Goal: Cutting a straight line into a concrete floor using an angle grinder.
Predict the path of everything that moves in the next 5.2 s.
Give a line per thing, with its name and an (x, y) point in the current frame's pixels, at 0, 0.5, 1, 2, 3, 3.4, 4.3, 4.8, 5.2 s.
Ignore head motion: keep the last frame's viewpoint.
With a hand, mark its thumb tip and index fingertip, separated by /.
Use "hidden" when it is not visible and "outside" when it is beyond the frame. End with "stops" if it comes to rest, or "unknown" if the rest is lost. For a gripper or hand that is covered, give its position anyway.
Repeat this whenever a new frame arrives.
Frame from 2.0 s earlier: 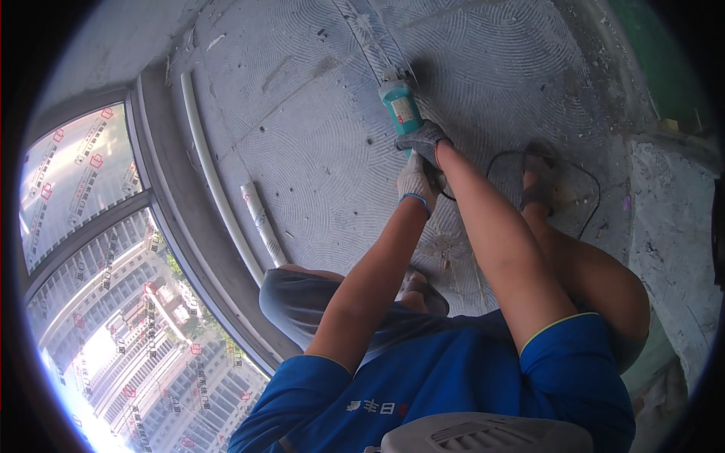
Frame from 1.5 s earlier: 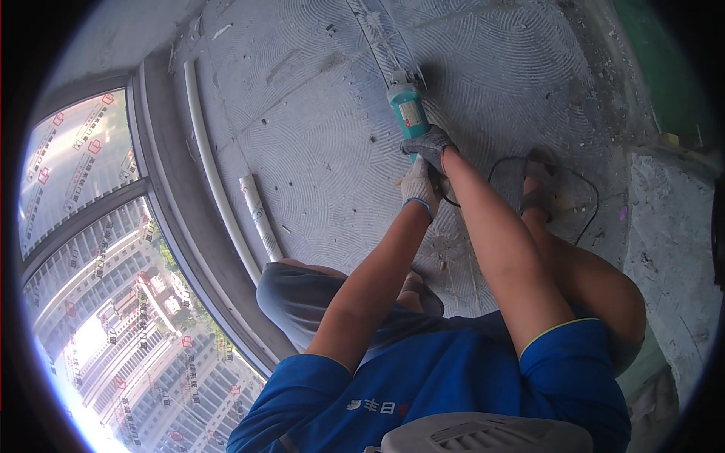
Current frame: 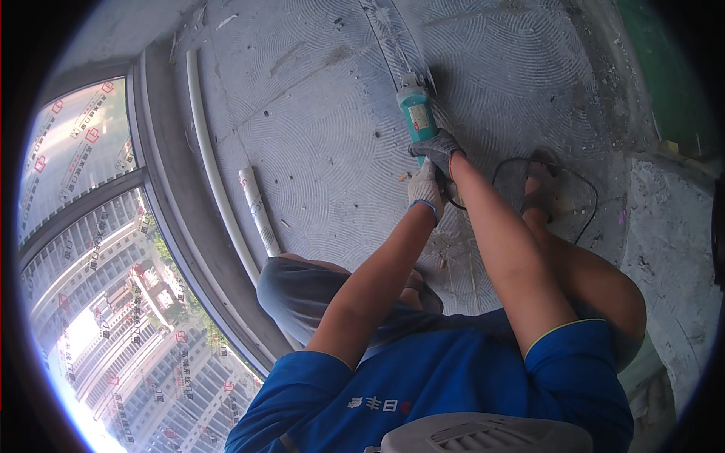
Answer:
teal angle grinder: (418, 116) (419, 118) (418, 120) (382, 127) (388, 139) (387, 144) (390, 148) (399, 88) (545, 55)
left hand: (427, 156)/(439, 162) (429, 157)/(440, 166) (426, 160)/(439, 168) (387, 170)/(405, 168) (393, 179)/(406, 186) (394, 182)/(405, 191) (394, 187)/(407, 197) (409, 151)/(427, 153) (536, 149)/(554, 157)
right hand: (411, 151)/(420, 142) (412, 153)/(420, 145) (412, 155)/(420, 147) (374, 164)/(389, 155) (379, 174)/(391, 168) (380, 180)/(391, 169) (382, 183)/(393, 172) (393, 135)/(402, 119) (524, 121)/(538, 97)

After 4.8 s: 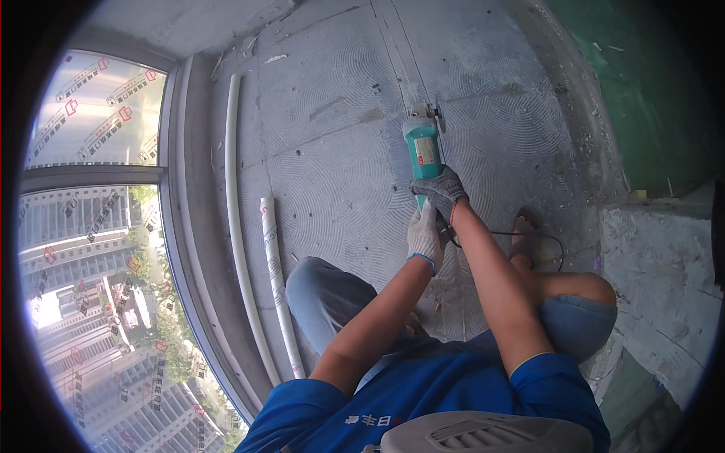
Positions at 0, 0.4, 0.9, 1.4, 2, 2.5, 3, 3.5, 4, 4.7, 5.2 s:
teal angle grinder: (424, 151) (533, 131) (541, 137) (494, 176) (453, 224) (382, 162) (483, 215) (522, 227) (472, 245) (443, 237) (426, 183)
black power cord: (544, 236) (544, 236) (544, 236) (544, 236) (544, 236) (549, 287) (525, 316) (473, 272) stops
left hand: (426, 201)/(439, 205) (524, 195)/(536, 203) (536, 196)/(561, 213) (501, 219)/(503, 225) (466, 229)/(473, 226) (381, 152)/(397, 140) (527, 217)/(533, 222) (545, 232)/(538, 232) (490, 256)/(485, 254) (454, 276)/(454, 270) (423, 214)/(435, 211)
right hand: (414, 188)/(421, 176) (516, 177)/(526, 161) (524, 177)/(537, 161) (482, 215)/(492, 200) (471, 285)/(482, 242) (584, 333)/(585, 327) unknown

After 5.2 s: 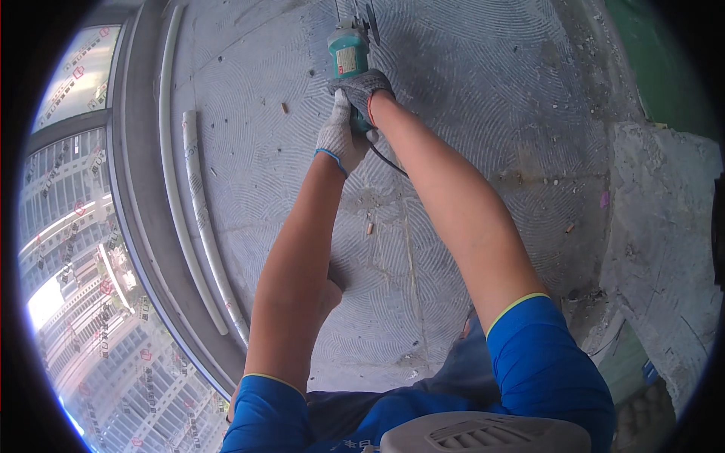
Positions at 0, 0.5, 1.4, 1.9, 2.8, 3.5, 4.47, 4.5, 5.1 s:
teal angle grinder: (350, 59) (356, 59) (353, 67) (357, 70) (357, 87) (362, 101) (364, 117) (363, 117) (365, 129)
left hand: (340, 92)/(363, 92) (345, 86)/(367, 86) (346, 95)/(367, 98) (349, 99)/(367, 105) (350, 118)/(368, 125) (356, 132)/(374, 138) (357, 151)/(377, 151) (357, 151)/(377, 151) (359, 165)/(378, 166)
right hand: (330, 87)/(352, 90) (332, 79)/(354, 61) (336, 92)/(351, 92) (339, 98)/(351, 98) (338, 114)/(351, 113) (343, 127)/(356, 123) (347, 145)/(358, 140) (346, 145)/(357, 141) (348, 157)/(361, 152)

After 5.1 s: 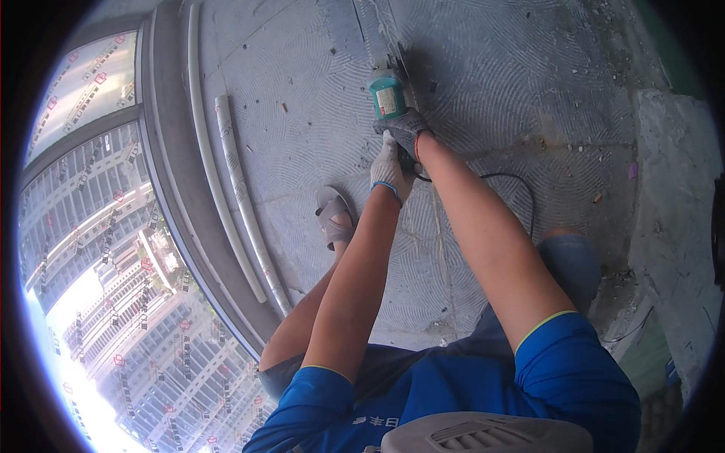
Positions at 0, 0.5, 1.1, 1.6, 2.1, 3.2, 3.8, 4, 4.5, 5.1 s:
teal angle grinder: (389, 100) (391, 107) (394, 114) (399, 122) (397, 129) (341, 84) (342, 60) (341, 62) (339, 74) (345, 76)
left hand: (385, 133)/(404, 133) (388, 141)/(405, 143) (391, 148)/(409, 152) (394, 156)/(410, 162) (392, 165)/(409, 166) (339, 124)/(359, 119) (334, 87)/(351, 91) (336, 91)/(353, 93) (335, 102)/(351, 106) (340, 107)/(356, 109)
right hand: (373, 126)/(387, 122) (379, 135)/(390, 128) (381, 142)/(390, 135) (384, 151)/(392, 143) (383, 158)/(392, 150) (333, 116)/(348, 109) (324, 83)/(341, 84) (328, 87)/(341, 86) (324, 99)/(339, 95) (328, 102)/(336, 86)

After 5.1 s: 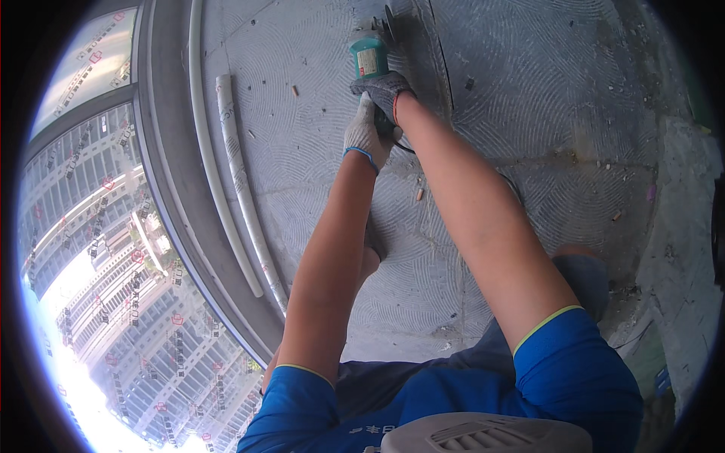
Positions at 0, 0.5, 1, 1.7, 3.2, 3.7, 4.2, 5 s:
teal angle grinder: (369, 60) (373, 68) (374, 80) (375, 92) (380, 120) (382, 128) (381, 138) (382, 142)
left hand: (363, 94)/(380, 98) (368, 103)/(385, 104) (368, 117)/(386, 116) (370, 129)/(389, 128) (376, 158)/(395, 158) (378, 167)/(396, 166) (379, 177)/(395, 175) (381, 183)/(396, 178)
right hand: (347, 87)/(355, 70) (355, 100)/(369, 92) (356, 111)/(368, 105) (358, 124)/(369, 116) (364, 151)/(375, 142) (365, 158)/(375, 149) (365, 168)/(376, 156) (368, 174)/(377, 161)

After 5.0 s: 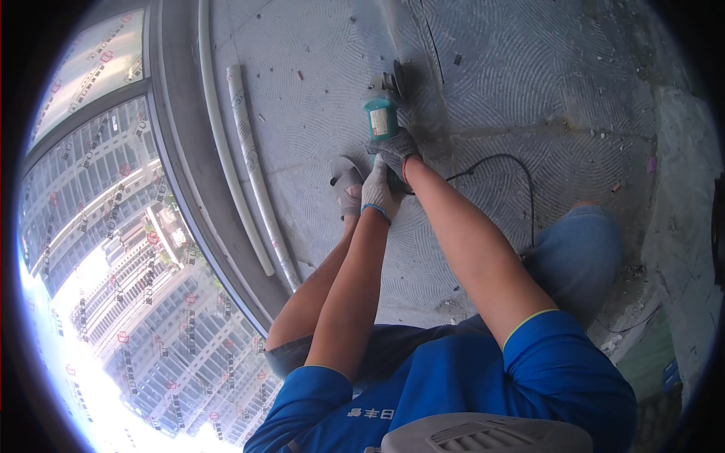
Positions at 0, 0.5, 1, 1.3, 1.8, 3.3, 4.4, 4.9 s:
teal angle grinder: (382, 119) (382, 122) (379, 114) (390, 82) (417, 125) (419, 112) (422, 123) (421, 128)
left hand: (380, 155)/(395, 152) (378, 158)/(395, 155) (387, 162)/(410, 148) (399, 155)/(443, 139) (419, 175)/(449, 167) (419, 151)/(439, 152) (421, 159)/(440, 162) (425, 165)/(441, 167)
right hand: (369, 149)/(378, 137) (370, 150)/(379, 140) (370, 154)/(388, 130) (384, 125)/(393, 107) (408, 152)/(417, 143) (401, 137)/(412, 129) (405, 148)/(413, 141) (406, 153)/(415, 144)

